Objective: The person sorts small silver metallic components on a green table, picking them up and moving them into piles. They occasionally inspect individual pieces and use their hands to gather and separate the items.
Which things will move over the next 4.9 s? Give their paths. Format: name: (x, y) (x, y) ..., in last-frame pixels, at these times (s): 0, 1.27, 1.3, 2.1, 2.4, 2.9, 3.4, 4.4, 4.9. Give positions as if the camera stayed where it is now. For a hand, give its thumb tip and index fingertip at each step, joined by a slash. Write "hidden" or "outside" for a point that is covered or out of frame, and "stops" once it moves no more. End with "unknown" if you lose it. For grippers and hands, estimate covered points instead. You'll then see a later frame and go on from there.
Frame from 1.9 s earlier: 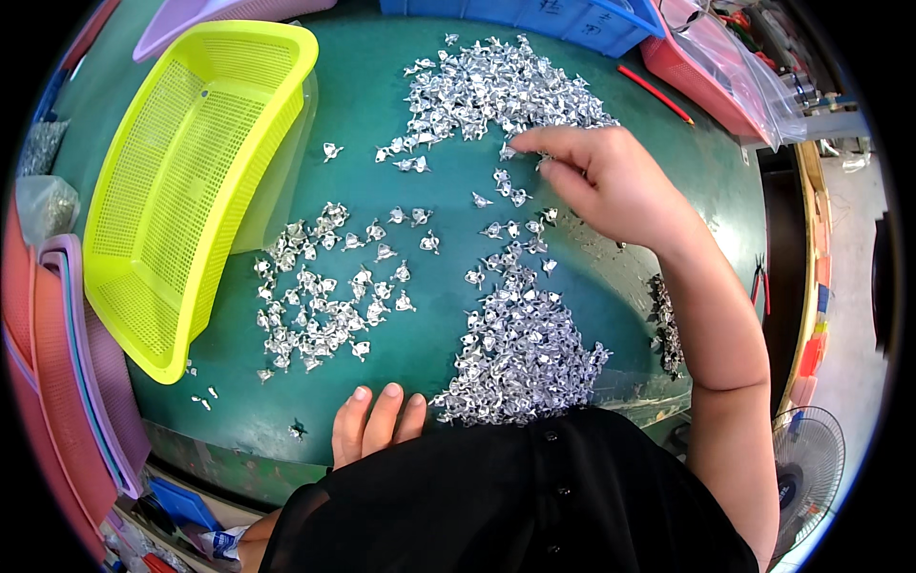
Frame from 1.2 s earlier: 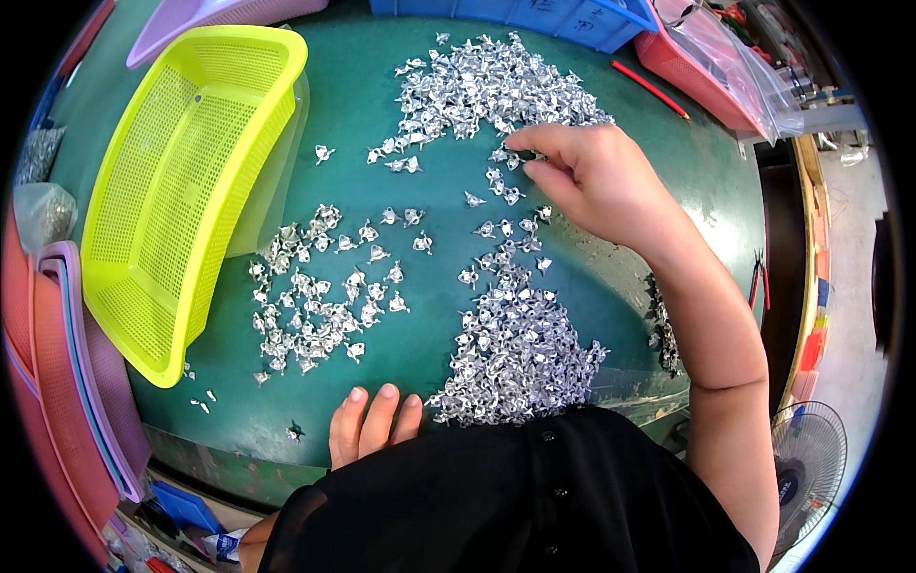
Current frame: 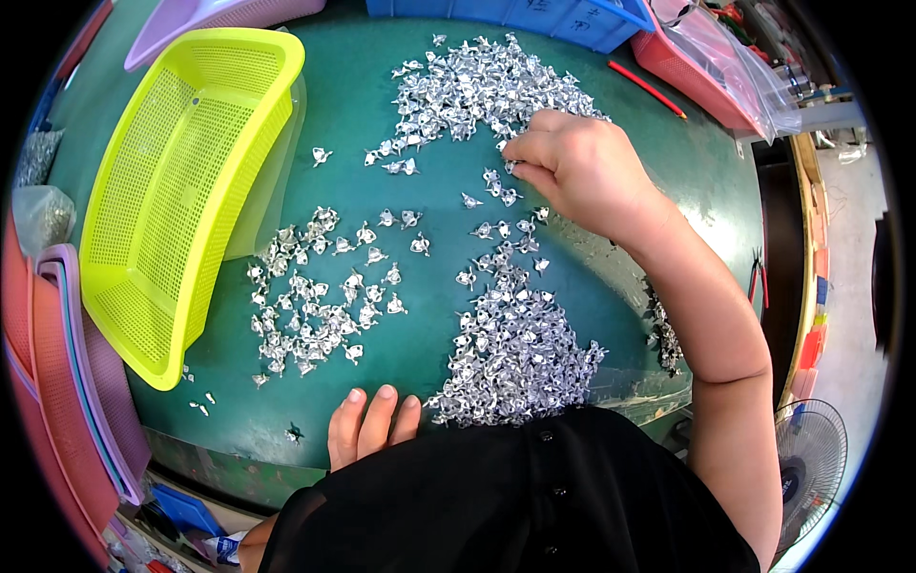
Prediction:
left hand: (406, 419)/(408, 402) (417, 430)/(394, 394) (418, 430)/(392, 394) (408, 425)/(371, 386) (414, 424)/(376, 385) (416, 426)/(379, 389) (419, 426)/(383, 391) stops
right hand: (522, 169)/(521, 162) (713, 250)/(704, 241) (719, 260)/(711, 251) (645, 258)/(655, 221) (669, 281)/(671, 276) (621, 244)/(620, 219) (600, 223)/(598, 209) (591, 261)/(582, 221) (622, 198)/(602, 179)

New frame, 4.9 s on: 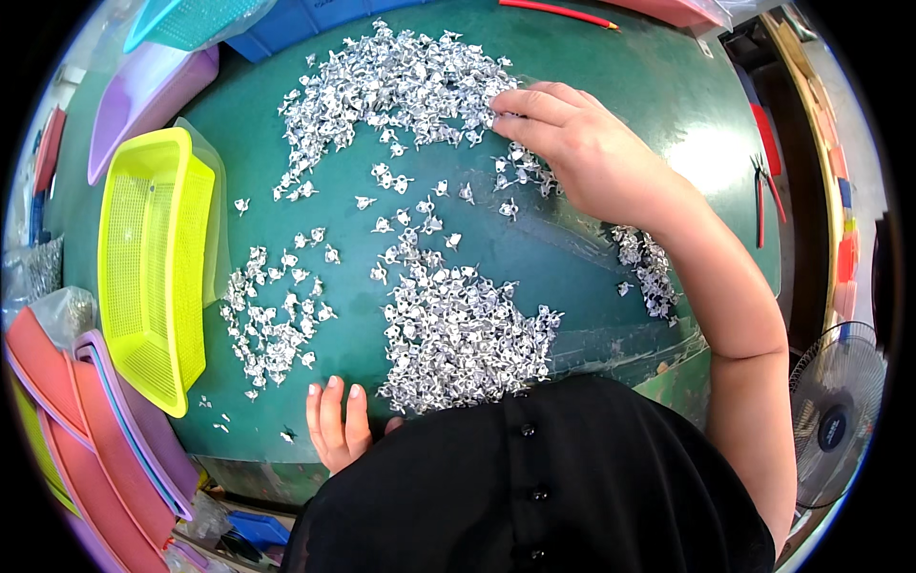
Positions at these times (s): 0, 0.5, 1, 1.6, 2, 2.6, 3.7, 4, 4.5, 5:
right hand: (546, 141)/(513, 128) (528, 124)/(524, 109) (595, 135)/(583, 119) (594, 96)/(583, 85) (601, 138)/(590, 121) (607, 167)/(604, 158) (585, 182)/(576, 159) (581, 204)/(576, 187) (598, 150)/(577, 137) (596, 104)/(556, 67)

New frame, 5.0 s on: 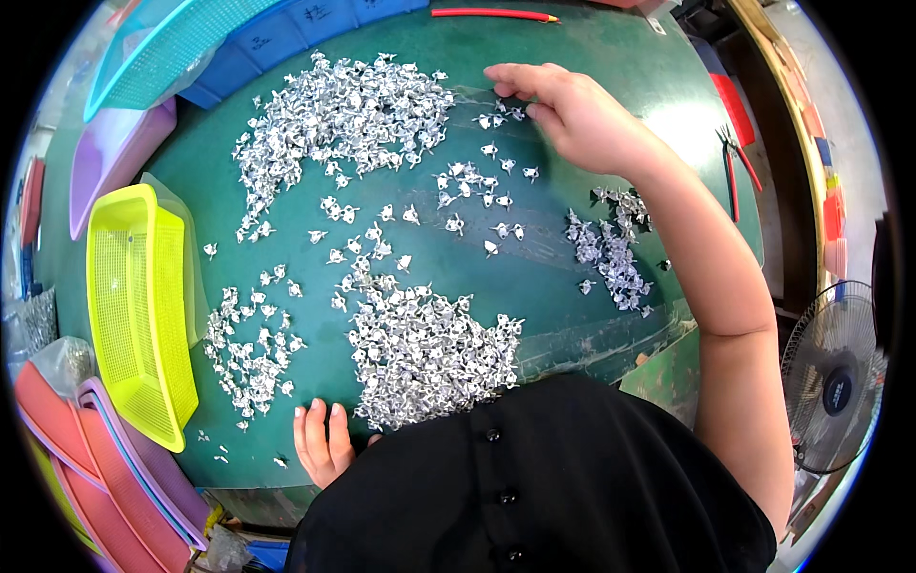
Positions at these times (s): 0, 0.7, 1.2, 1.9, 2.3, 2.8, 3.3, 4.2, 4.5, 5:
bunch of small silver metal components: hidden hidden hidden hidden (516, 154) (512, 184) (495, 255) (484, 280) stops
right hand: (540, 103)/(493, 72) (529, 109)/(513, 98) (528, 133)/(505, 117) (521, 114)/(515, 111) (535, 145)/(506, 132) (535, 178)/(508, 163) (522, 242)/(496, 232) (465, 220)/(466, 215) (485, 200)/(471, 196) (465, 199)/(450, 184)

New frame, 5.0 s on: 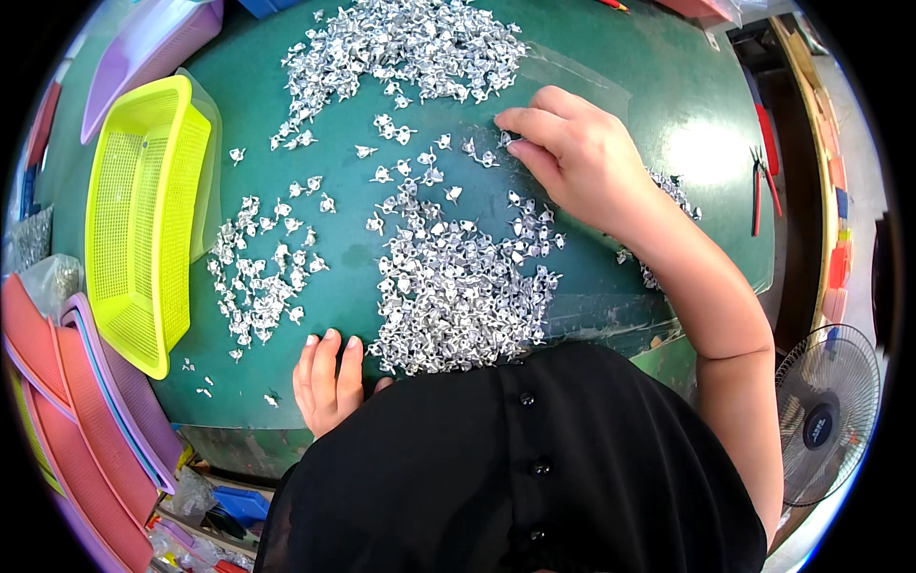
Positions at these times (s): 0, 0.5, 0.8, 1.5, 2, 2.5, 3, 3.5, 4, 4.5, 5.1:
right hand: (521, 147)/(510, 130) (556, 136)/(545, 124) (572, 146)/(549, 137) (558, 130)/(549, 119) (550, 135)/(534, 122) (563, 134)/(540, 114) (540, 152)/(533, 142) (542, 166)/(523, 148) (479, 159)/(463, 133) (424, 145)/(427, 134) (410, 139)/(397, 136)

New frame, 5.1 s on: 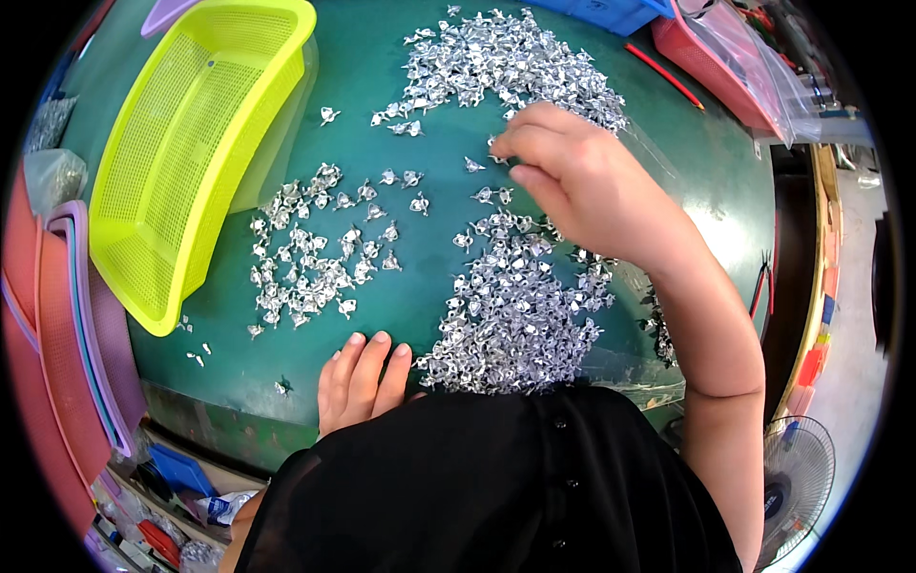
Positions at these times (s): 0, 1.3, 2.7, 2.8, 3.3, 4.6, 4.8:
left hand: (417, 386)/(402, 347) (416, 389)/(400, 348) (412, 385)/(396, 349) (412, 385)/(396, 349) (409, 386)/(398, 349) (405, 378)/(395, 347) (397, 378)/(395, 348)
right hand: (522, 170)/(513, 163) (584, 169)/(552, 137) (553, 154)/(539, 141) (551, 155)/(537, 142) (540, 150)/(534, 140) (578, 183)/(583, 162) (536, 157)/(537, 135)

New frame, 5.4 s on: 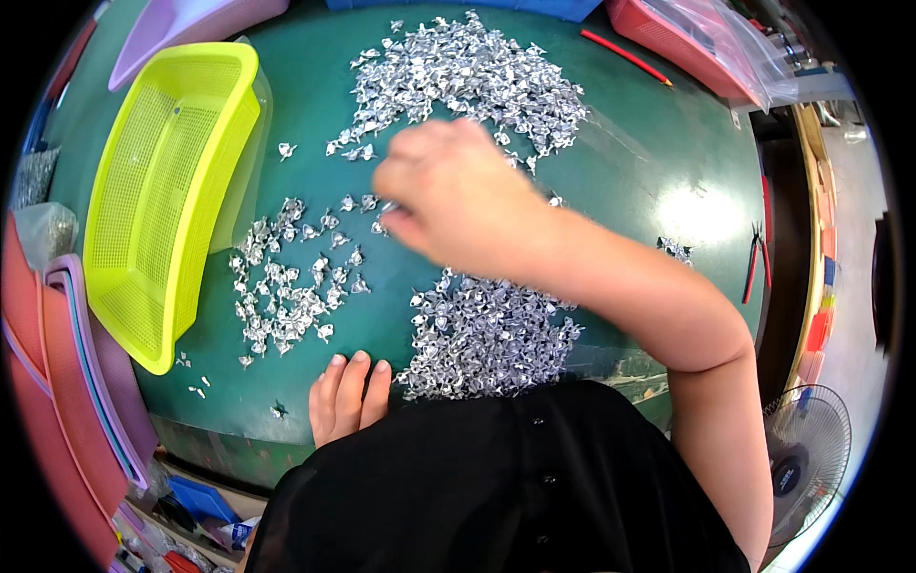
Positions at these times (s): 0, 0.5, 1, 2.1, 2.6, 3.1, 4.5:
right hand: (396, 213)/(397, 193) (527, 136)/(517, 130) (528, 169)/(522, 159) (519, 201)/(526, 190) (501, 213)/(511, 211) (487, 217)/(479, 209) (565, 177)/(555, 168)

